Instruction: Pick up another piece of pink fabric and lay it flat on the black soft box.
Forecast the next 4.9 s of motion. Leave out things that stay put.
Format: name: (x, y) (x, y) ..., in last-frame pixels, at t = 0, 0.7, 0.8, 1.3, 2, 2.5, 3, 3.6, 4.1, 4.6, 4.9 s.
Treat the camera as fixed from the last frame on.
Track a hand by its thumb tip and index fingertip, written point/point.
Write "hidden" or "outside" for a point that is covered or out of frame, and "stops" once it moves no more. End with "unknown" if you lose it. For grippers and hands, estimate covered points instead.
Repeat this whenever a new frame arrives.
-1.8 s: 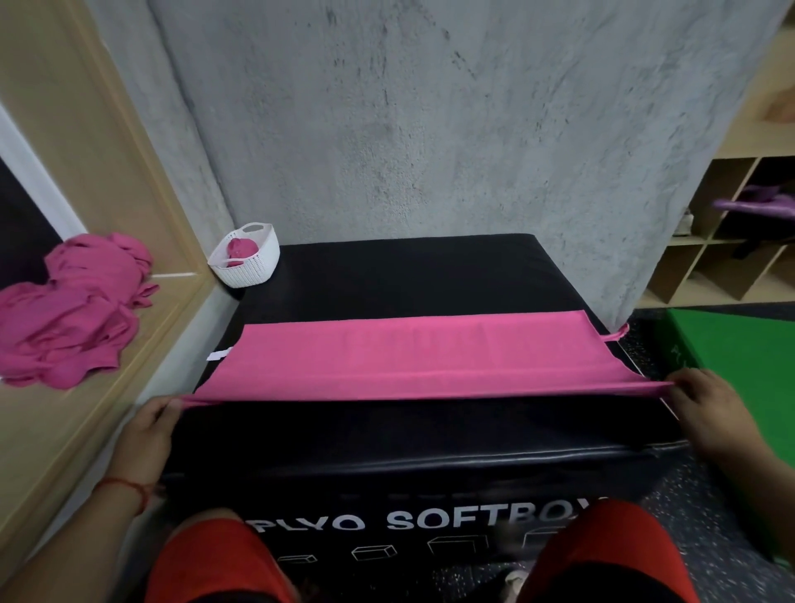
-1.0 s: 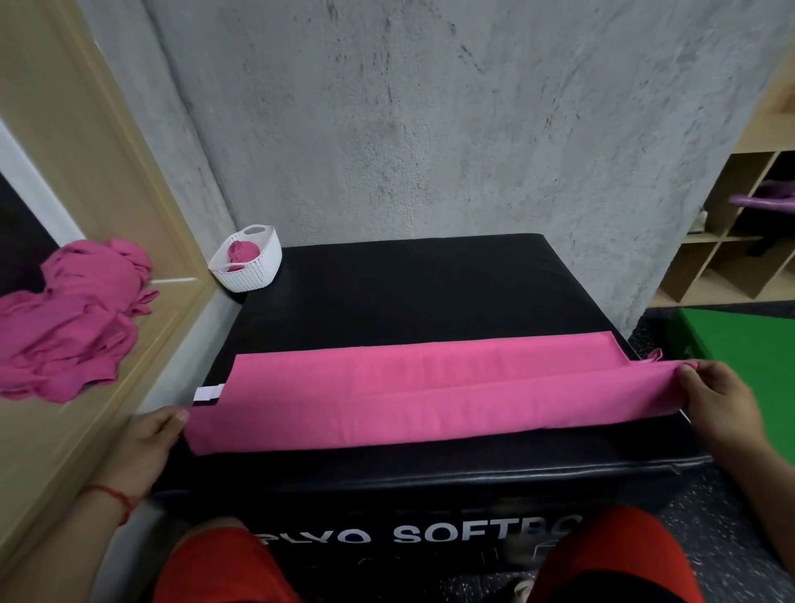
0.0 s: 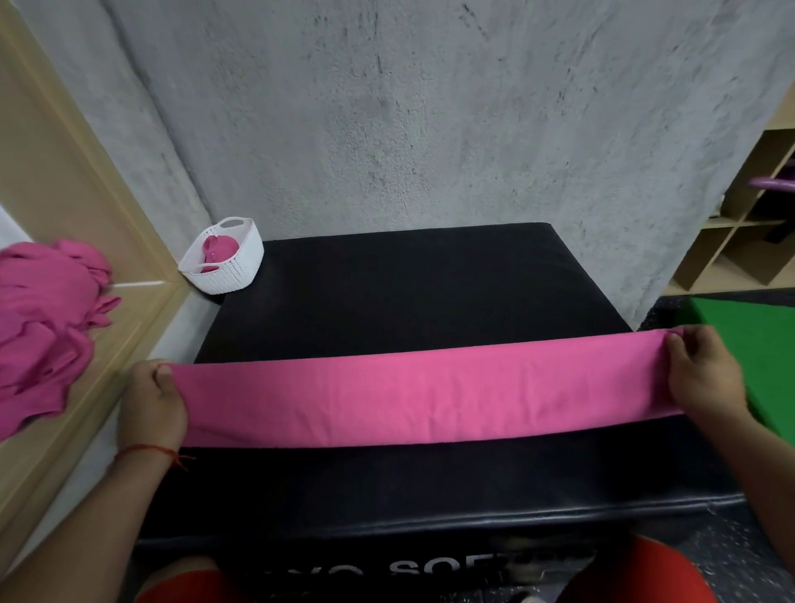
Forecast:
left hand: (159, 370)/(172, 375) (203, 362)/(206, 373) (206, 359)/(207, 370) (214, 361)/(213, 375) (192, 413)/(185, 404) (196, 407)/(191, 419) (347, 398)/(339, 366) (389, 380)/(379, 349) (389, 378)/(381, 349) (354, 382)/(360, 367) (358, 380)/(352, 371)
right hand: (672, 336)/(673, 338) (630, 341)/(633, 347) (632, 345)/(636, 351) (616, 363)/(623, 340) (428, 400)/(429, 366) (403, 415)/(429, 366) (403, 415)/(428, 367) (467, 394)/(474, 353) (580, 378)/(587, 343) (567, 371)/(564, 344) (549, 365)/(562, 346)

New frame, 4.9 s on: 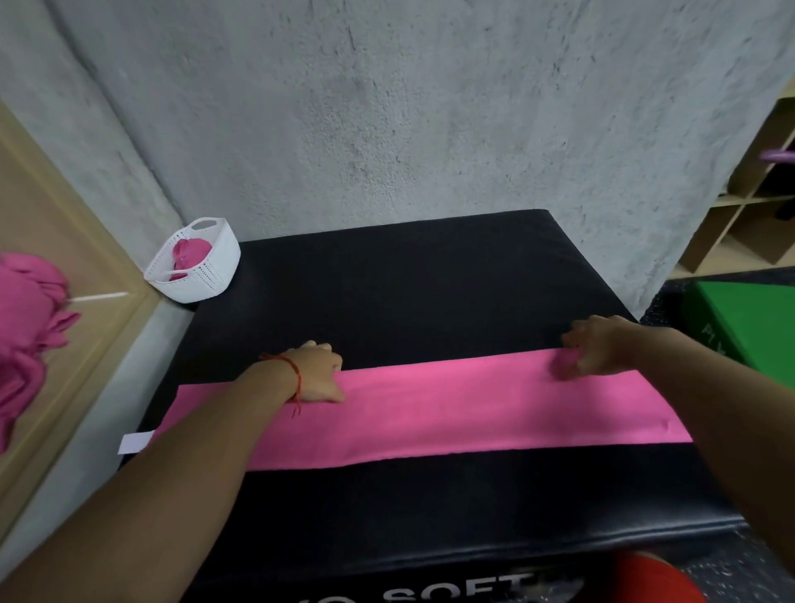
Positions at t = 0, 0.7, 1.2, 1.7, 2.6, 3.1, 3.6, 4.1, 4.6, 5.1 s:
pink fabric towel with loop and white tag: (416, 409) (417, 390) (386, 391) (347, 373) (403, 481) (411, 419) (404, 418) stops
left hand: (340, 395)/(334, 384) (213, 356)/(194, 403) (205, 254)/(185, 325) outside/(13, 343) (101, 406)/(116, 412) (230, 374)/(211, 397) (288, 384)/(288, 370) (282, 435)/(288, 385) (189, 418)/(176, 383) (321, 431)/(315, 395)
right hand: (552, 370)/(565, 347) (606, 312)/(626, 345) (536, 228)/(594, 274) (712, 251)/(751, 311) (701, 358)/(704, 384) (578, 354)/(612, 362) (546, 364)/(555, 355) (506, 412)/(511, 362) (596, 391)/(613, 350) (684, 432)/(705, 419)

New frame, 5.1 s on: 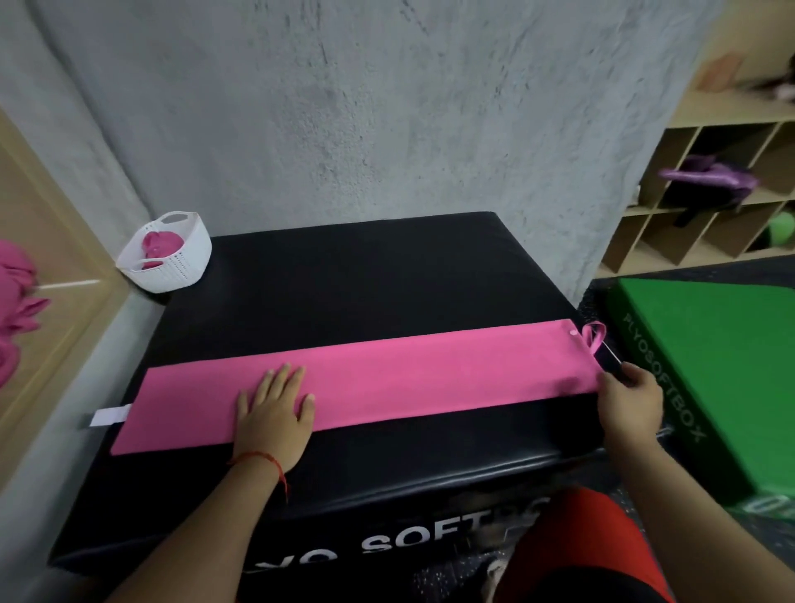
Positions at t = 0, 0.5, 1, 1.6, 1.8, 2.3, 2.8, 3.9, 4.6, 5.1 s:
pink fabric towel with loop and white tag: (379, 380) (379, 380) (378, 381) (341, 385) (335, 385) (335, 388) (376, 330) (392, 363) (374, 365) (379, 363)
left hand: (306, 394)/(298, 365) (304, 396)/(298, 368) (305, 397)/(298, 369) (304, 397)/(298, 368) (304, 398)/(298, 369) (274, 369)/(263, 345) (328, 377)/(318, 383) (372, 457)/(365, 444) (335, 466)/(343, 461) (392, 492)/(397, 463)
right hand: (600, 374)/(616, 366) (610, 385)/(604, 395) (587, 361)/(591, 358) (386, 406)/(399, 397) (425, 366)/(428, 364) (474, 362)/(466, 362) (396, 205)/(408, 175) (452, 442)/(438, 437) (430, 455)/(423, 440) (436, 461)/(431, 450)

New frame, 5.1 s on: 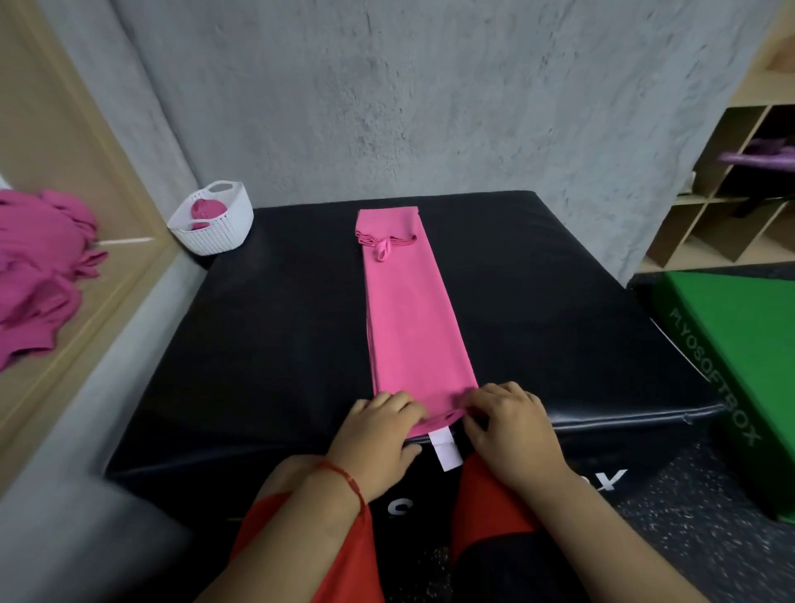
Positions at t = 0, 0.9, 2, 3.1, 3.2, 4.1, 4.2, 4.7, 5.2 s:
pink fabric towel with loop and white tag: (412, 317) (409, 312) (407, 314) (405, 303) stops
left hand: (421, 444)/(427, 417) (390, 399)/(391, 402) (409, 423)/(408, 417) (397, 377)/(383, 392) (399, 375)/(380, 392) (393, 388)/(398, 374) (392, 386)/(391, 373) (378, 378)/(372, 384) (394, 392)/(403, 372)
right hand: (466, 418)/(462, 408) (463, 389)/(468, 391) (460, 416)/(458, 403) (456, 381)/(456, 386) (457, 375)/(458, 384) (462, 387)/(460, 370) (461, 381)/(460, 372) (463, 368)/(472, 378) (455, 369)/(461, 373)

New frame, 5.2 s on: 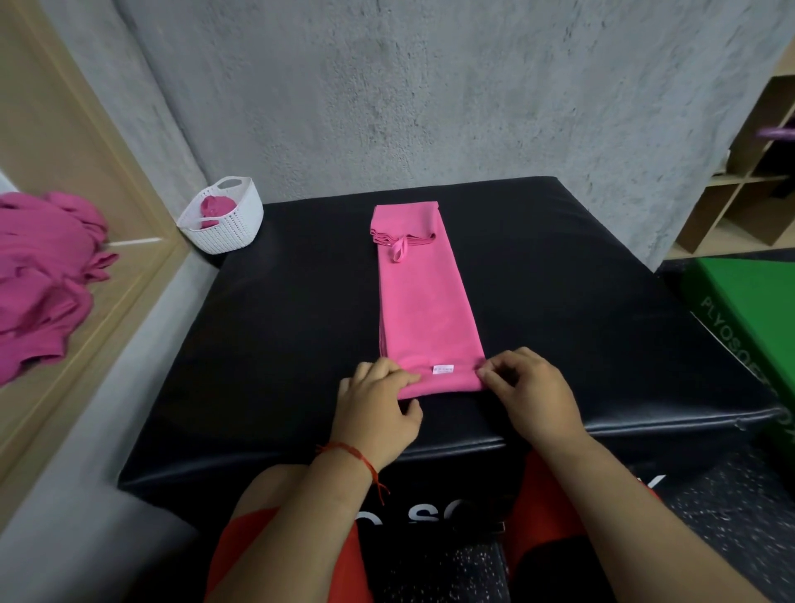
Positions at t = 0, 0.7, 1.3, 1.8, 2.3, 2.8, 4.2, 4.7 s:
left hand: (414, 397)/(423, 374) (397, 384)/(388, 371) (392, 376)/(392, 376) (403, 390)/(410, 377) (397, 356)/(381, 360) (405, 381)/(413, 369) (396, 391)/(413, 367) (396, 368)/(391, 355)
right hand: (480, 371)/(486, 376) (480, 380)/(478, 361) (484, 365)/(487, 370) (481, 365)/(485, 366) (470, 364)/(475, 358) (471, 354)/(476, 347) (473, 353)/(482, 362) (461, 369)/(476, 351)

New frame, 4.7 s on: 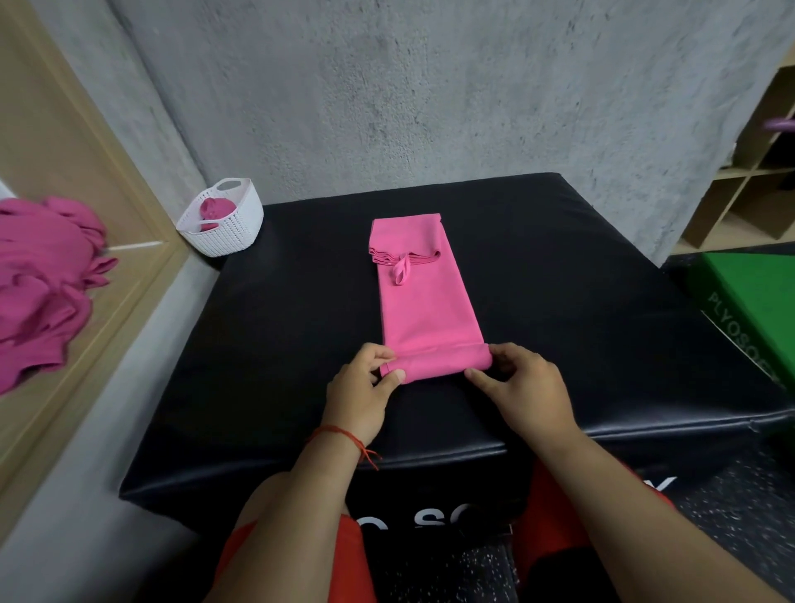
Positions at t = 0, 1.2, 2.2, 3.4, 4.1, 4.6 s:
pink fabric towel with loop and white tag: (422, 301) (424, 301) (421, 306) (421, 293) (418, 283) (416, 281)
left hand: (400, 372)/(394, 359) (399, 364)/(397, 351) (394, 373)/(414, 343) (421, 359)/(424, 329) (413, 317)/(413, 310) (403, 334)/(396, 302)
right hand: (466, 373)/(481, 354) (473, 350)/(477, 344) (466, 338)/(486, 353) (455, 309)/(483, 325) (443, 322)/(453, 301) (440, 313)/(460, 301)

